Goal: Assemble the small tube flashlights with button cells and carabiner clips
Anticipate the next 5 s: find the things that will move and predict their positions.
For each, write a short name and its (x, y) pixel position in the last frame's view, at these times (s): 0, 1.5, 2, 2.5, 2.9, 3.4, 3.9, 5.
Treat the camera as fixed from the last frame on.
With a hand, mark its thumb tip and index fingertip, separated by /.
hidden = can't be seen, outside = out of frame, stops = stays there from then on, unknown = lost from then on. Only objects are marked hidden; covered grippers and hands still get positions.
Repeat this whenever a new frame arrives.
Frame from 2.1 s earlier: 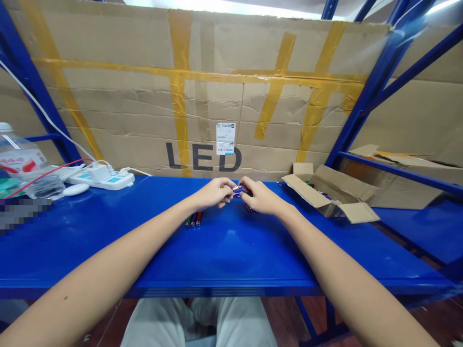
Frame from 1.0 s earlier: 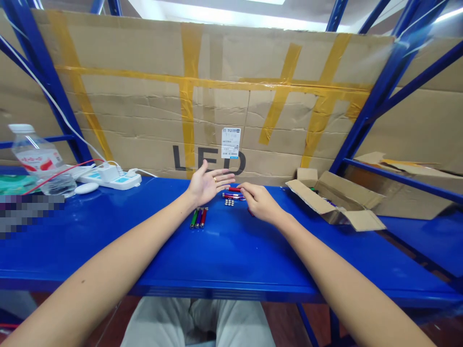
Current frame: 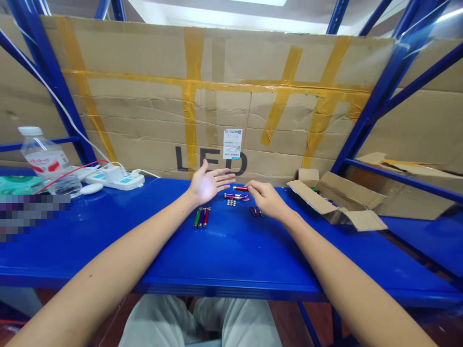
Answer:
left hand: (207, 158)/(231, 169) (208, 159)/(233, 171) (210, 159)/(233, 172) (210, 159)/(233, 172) (211, 160)/(233, 172) (212, 160)/(235, 173) (213, 160)/(236, 174) (230, 188)/(232, 188)
right hand: (248, 187)/(246, 196) (251, 184)/(249, 192) (249, 185)/(249, 194) (245, 190)/(236, 193) (251, 184)/(243, 186) (250, 186)/(243, 188) (249, 187)/(242, 188) (249, 187)/(246, 188)

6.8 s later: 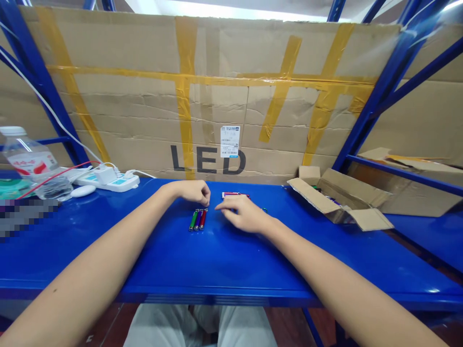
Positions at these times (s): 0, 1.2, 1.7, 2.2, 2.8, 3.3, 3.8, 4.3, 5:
red tube flashlight: (203, 220) (247, 193) (244, 193) (242, 196) (240, 197) (238, 199) (241, 201) (240, 201) (238, 199)
left hand: (204, 204)/(205, 206) (227, 202)/(228, 207) (218, 207)/(221, 209) (218, 208)/(224, 210) (216, 207)/(218, 208) (233, 199)/(235, 199) (237, 200)/(240, 204) (225, 198)/(229, 201) (230, 193)/(232, 193)
right hand: (225, 208)/(214, 210) (248, 197)/(250, 197) (246, 197)/(244, 194) (243, 203)/(235, 199) (242, 205)/(236, 201) (236, 206)/(235, 203) (237, 206)/(238, 205) (239, 209)/(237, 204) (236, 206)/(236, 205)

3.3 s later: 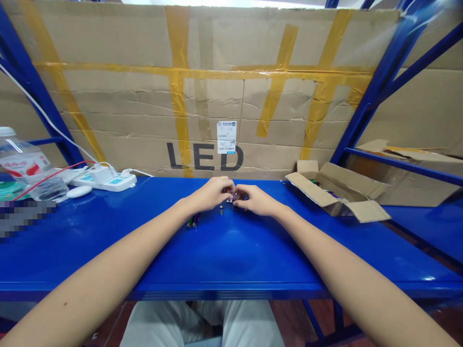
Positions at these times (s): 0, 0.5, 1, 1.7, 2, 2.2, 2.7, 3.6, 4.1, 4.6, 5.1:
small metal end cap: (221, 211) (221, 211) (221, 211) (221, 211) (221, 211) (221, 210) (233, 190) (233, 188) (234, 186) (236, 189) (235, 190)
left hand: (231, 195)/(233, 196) (235, 197)/(238, 200) (223, 195)/(227, 197) (227, 190)/(230, 190) (226, 193)/(232, 195) (218, 208)/(222, 209) (230, 191)/(232, 190) stops
right hand: (235, 202)/(233, 200) (235, 203)/(236, 201) (237, 205)/(235, 201) (234, 202)/(234, 201) (235, 202)/(234, 202) (236, 202)/(235, 203) (238, 197)/(234, 201) (234, 186)/(239, 196) (234, 191)/(239, 189) (236, 188)/(242, 197) (235, 191)/(237, 199)

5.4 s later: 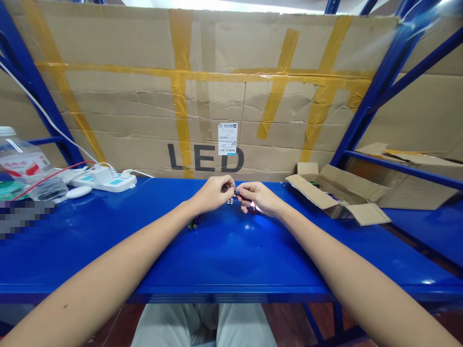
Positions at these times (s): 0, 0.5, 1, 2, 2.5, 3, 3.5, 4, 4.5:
red tube flashlight: (245, 199) (242, 196) (225, 185) (234, 192) (234, 192) (232, 196) (229, 192) (234, 191) (236, 188)
small carabiner clip: hidden hidden (254, 206) (241, 196) (237, 192) (238, 189) (238, 188) hidden hidden
left hand: (233, 190)/(234, 191) (233, 190)/(235, 190) (223, 173)/(222, 175) (235, 192)/(232, 198) (234, 186)/(229, 196) (235, 191)/(234, 192) (234, 188)/(234, 187) (234, 184)/(231, 190) (203, 161)/(222, 171)
right hand: (236, 190)/(240, 199) (236, 189)/(241, 199) (249, 204)/(255, 207) (239, 192)/(234, 190) (238, 196)/(228, 186) (239, 189)/(235, 188) (237, 191)/(235, 188) (235, 194)/(237, 202) (239, 188)/(239, 197)

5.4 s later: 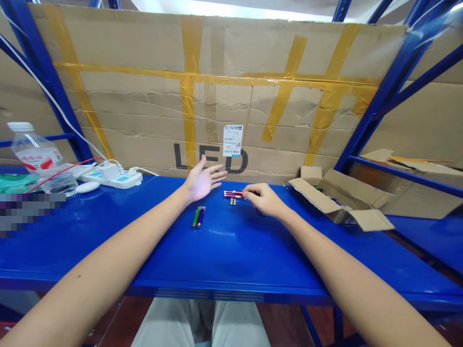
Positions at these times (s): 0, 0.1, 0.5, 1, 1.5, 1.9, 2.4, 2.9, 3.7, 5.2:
red tube flashlight: (239, 194) (239, 195) (241, 191) (241, 189) (240, 190) (243, 189) (245, 188) (244, 188) (249, 185) (231, 189)
left hand: (205, 154)/(226, 166) (203, 153)/(225, 165) (203, 154)/(225, 166) (199, 153)/(220, 166) (200, 154)/(222, 168) (205, 157)/(226, 171) (203, 156)/(226, 169) (202, 154)/(228, 167) (222, 172)/(225, 178) (215, 191)/(216, 193)
right hand: (243, 193)/(244, 201) (243, 193)/(244, 202) (244, 190)/(243, 198) (246, 189)/(243, 196) (245, 189)/(246, 198) (249, 188)/(254, 198) (250, 187)/(254, 196) (249, 187)/(256, 196) (252, 186)/(250, 190) (236, 184)/(232, 186)

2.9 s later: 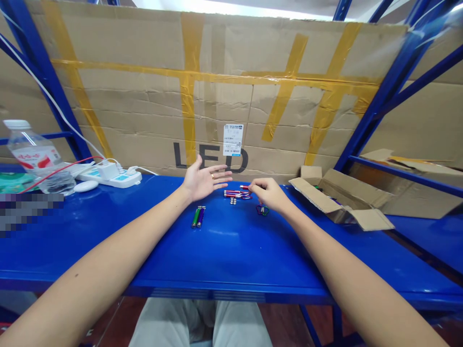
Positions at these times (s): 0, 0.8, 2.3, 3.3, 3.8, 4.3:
red tube flashlight: (245, 187) (249, 184) (231, 189) (237, 190) stops
purple tube flashlight: (200, 217) (200, 217) (200, 217) (242, 207) (251, 189) (249, 191)
left hand: (203, 153)/(229, 166) (222, 171)/(225, 177) (215, 190)/(216, 192) (229, 216)/(225, 209) (231, 202)/(236, 205) (229, 203)/(234, 206)
right hand: (250, 186)/(256, 195) (252, 185)/(250, 190) (236, 184)/(232, 185) (250, 215)/(246, 209) (252, 195)/(250, 187) (251, 196)/(246, 190)

